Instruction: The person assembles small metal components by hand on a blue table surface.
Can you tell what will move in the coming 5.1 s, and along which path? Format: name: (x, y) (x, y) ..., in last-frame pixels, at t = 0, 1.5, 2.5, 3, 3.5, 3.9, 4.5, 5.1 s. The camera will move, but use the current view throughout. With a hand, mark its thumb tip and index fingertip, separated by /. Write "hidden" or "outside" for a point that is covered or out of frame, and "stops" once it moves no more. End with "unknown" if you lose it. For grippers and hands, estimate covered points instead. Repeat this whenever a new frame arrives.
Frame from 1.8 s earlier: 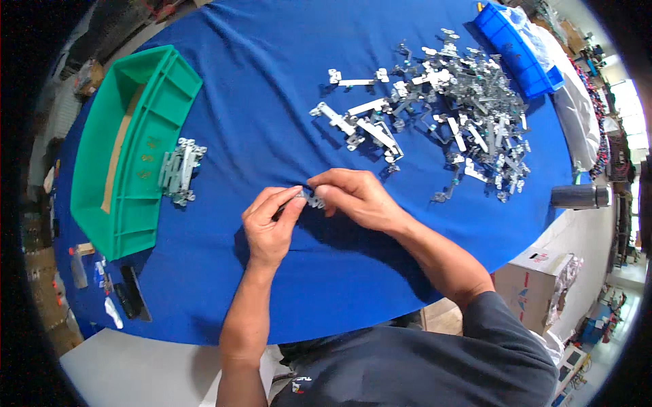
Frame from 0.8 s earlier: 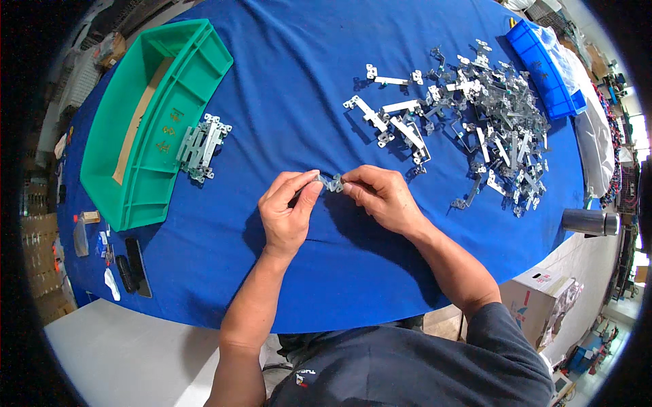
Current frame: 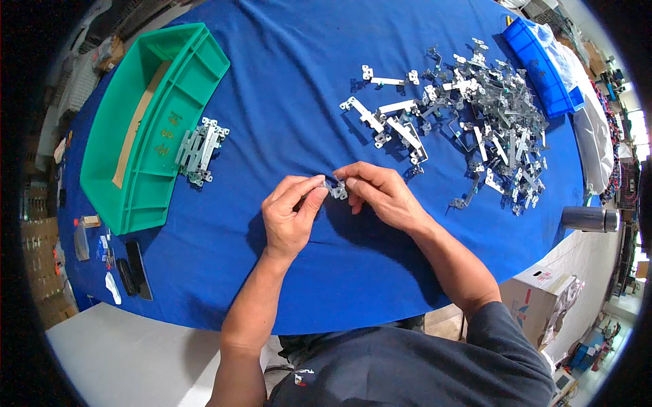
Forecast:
right hand: (346, 183)/(339, 184) (352, 171)/(344, 174) (343, 188)/(341, 185) (346, 181)/(339, 183) (343, 188)/(339, 187) (346, 179)/(339, 179) (348, 180)/(341, 181) (345, 187)/(341, 185)

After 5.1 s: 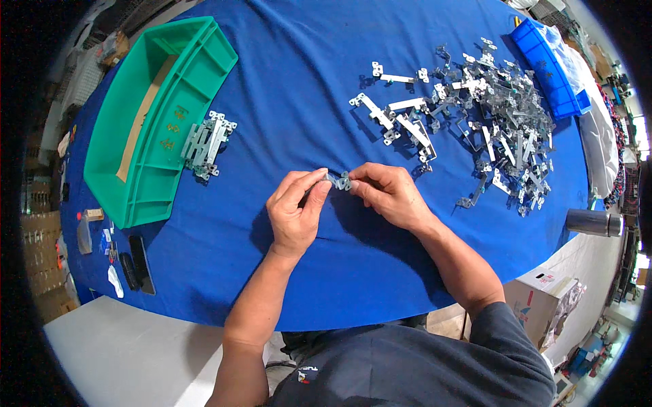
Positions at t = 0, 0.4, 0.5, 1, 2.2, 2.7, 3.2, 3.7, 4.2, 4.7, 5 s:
small thin dark blade tool: (348, 179) (347, 176) (349, 175) (348, 176) (345, 180) (349, 178) (357, 166) (344, 177) stops
left hand: (328, 181)/(323, 170) (332, 184)/(330, 173) (335, 184)/(332, 174) (318, 176)/(318, 167) (321, 176)/(320, 166) (326, 177)/(326, 166) (328, 180)/(327, 169) (319, 170)/(319, 164) (321, 170)/(320, 162) (326, 171)/(325, 165) (331, 176)/(331, 168)
right hand: (352, 184)/(349, 182) (354, 179)/(346, 172) (356, 177)/(346, 171) (356, 176)/(350, 178) (352, 186)/(351, 184) (352, 183)/(351, 179) (363, 167)/(359, 168) (352, 183)/(351, 179) (352, 185)/(351, 180) (352, 186)/(353, 175) (353, 182)/(352, 168)

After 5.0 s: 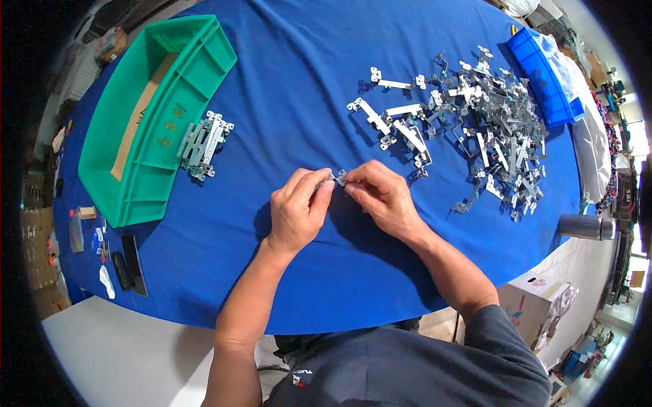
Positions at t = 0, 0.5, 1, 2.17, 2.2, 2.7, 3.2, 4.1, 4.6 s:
bent silver metal bracket: (334, 177) (324, 172) (331, 177) (334, 179) (334, 179) (324, 173) (329, 175) (199, 133) hidden
small thin dark blade tool: (343, 182) (342, 181) hidden hidden hidden (340, 182) (341, 184) (333, 178) (327, 175)
left hand: (328, 180)/(328, 172) (315, 173)/(315, 166) (326, 178)/(323, 170) (327, 180)/(326, 171) (328, 180)/(326, 172) (315, 174)/(314, 167) (322, 177)/(321, 169) (198, 127)/(192, 120) (342, 120)/(356, 102)
right hand: (349, 186)/(349, 172) (349, 187)/(349, 185) (347, 186)/(349, 183) (346, 186)/(345, 178) (347, 184)/(347, 175) (345, 188)/(344, 184) (345, 187)/(342, 176) (348, 179)/(348, 178) (337, 187)/(339, 183)

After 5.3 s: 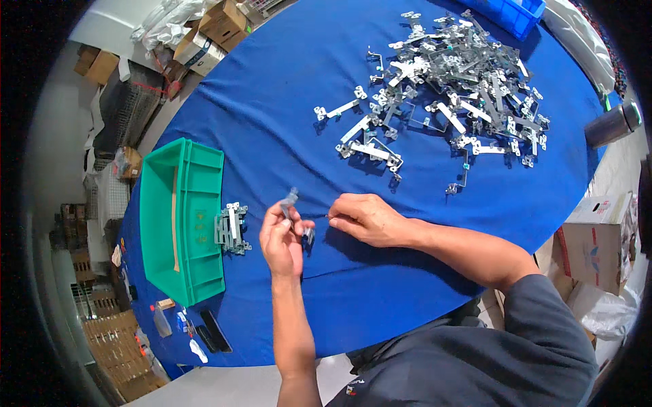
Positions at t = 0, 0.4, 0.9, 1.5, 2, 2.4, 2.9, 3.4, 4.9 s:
bent silver metal bracket: (294, 215) (310, 228) (317, 222) (322, 222) (326, 226) (324, 228) (317, 226) stops
small thin dark blade tool: (321, 216) (327, 214) (334, 216) (338, 212) (335, 218) (339, 205) (338, 220) stops
left hand: (287, 220)/(288, 201) (308, 224)/(307, 207) (315, 224)/(315, 210) (324, 227)/(318, 216) (323, 226)/(321, 220) (323, 230)/(320, 224) (315, 228)/(313, 222) stops
right hand: (332, 224)/(335, 218) (337, 219)/(334, 213) (340, 219)/(340, 215) (343, 216)/(340, 211) (340, 216)/(341, 221) (341, 202)/(342, 206) (342, 222)/(343, 220) stops

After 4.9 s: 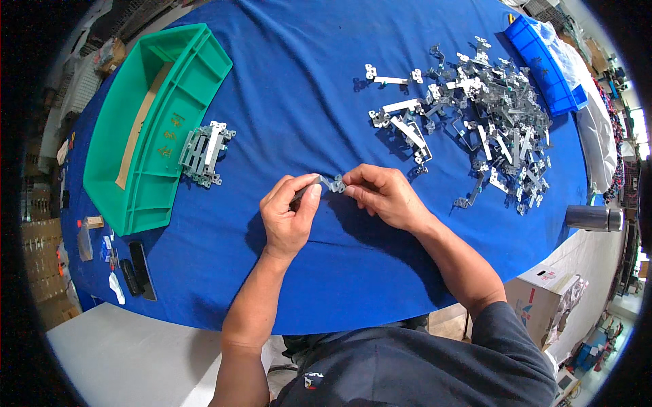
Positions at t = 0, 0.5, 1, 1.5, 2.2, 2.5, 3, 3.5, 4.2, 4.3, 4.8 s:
bent silver metal bracket: (319, 183) (325, 188) (332, 191) (322, 185) (332, 191) (319, 183) (326, 185) (325, 184) (326, 184) (327, 185) (312, 175)
small thin dark blade tool: (342, 185) (346, 182) (352, 172) (344, 183) (352, 172) (344, 184) (344, 179) (350, 174) (345, 181) stops
left hand: (316, 184)/(316, 176) (324, 187)/(324, 181) (327, 194)/(328, 186) (318, 186)/(318, 179) (330, 193)/(330, 186) (317, 185)/(316, 178) (325, 188)/(325, 180) (324, 189)/(324, 182) (323, 187)/(324, 179) (324, 188)/(326, 180) (311, 178)/(310, 173)
right hand: (347, 188)/(343, 183) (349, 183)/(342, 179) (359, 166)/(351, 172) (347, 187)/(343, 187) (356, 171)/(351, 176) (347, 187)/(343, 189) (351, 181)/(339, 176) (356, 170)/(350, 174) (350, 182)/(342, 180) (352, 179)/(340, 176) (351, 180)/(347, 183)

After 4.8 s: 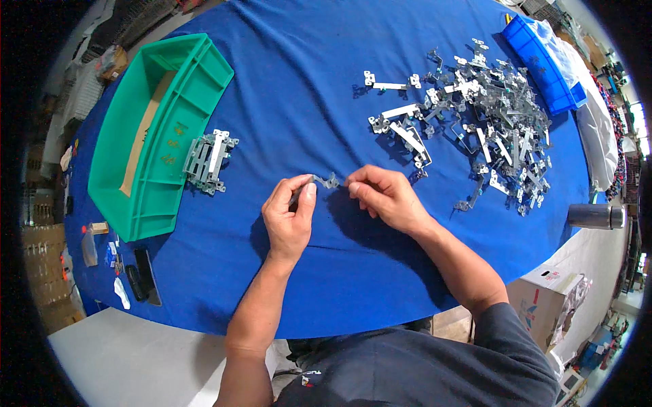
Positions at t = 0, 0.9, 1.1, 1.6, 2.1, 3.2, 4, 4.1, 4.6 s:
bent silver metal bracket: (314, 181) (323, 181) (326, 183) (321, 178) (320, 177) (323, 180) (320, 176) (321, 176) (327, 178)
left hand: (313, 184)/(312, 179) (322, 189)/(320, 176) (325, 192)/(323, 178) (325, 191)/(321, 174) (322, 188)/(316, 174) (325, 190)/(319, 175) (323, 187)/(318, 173) (322, 186)/(316, 172) (328, 190)/(322, 174)

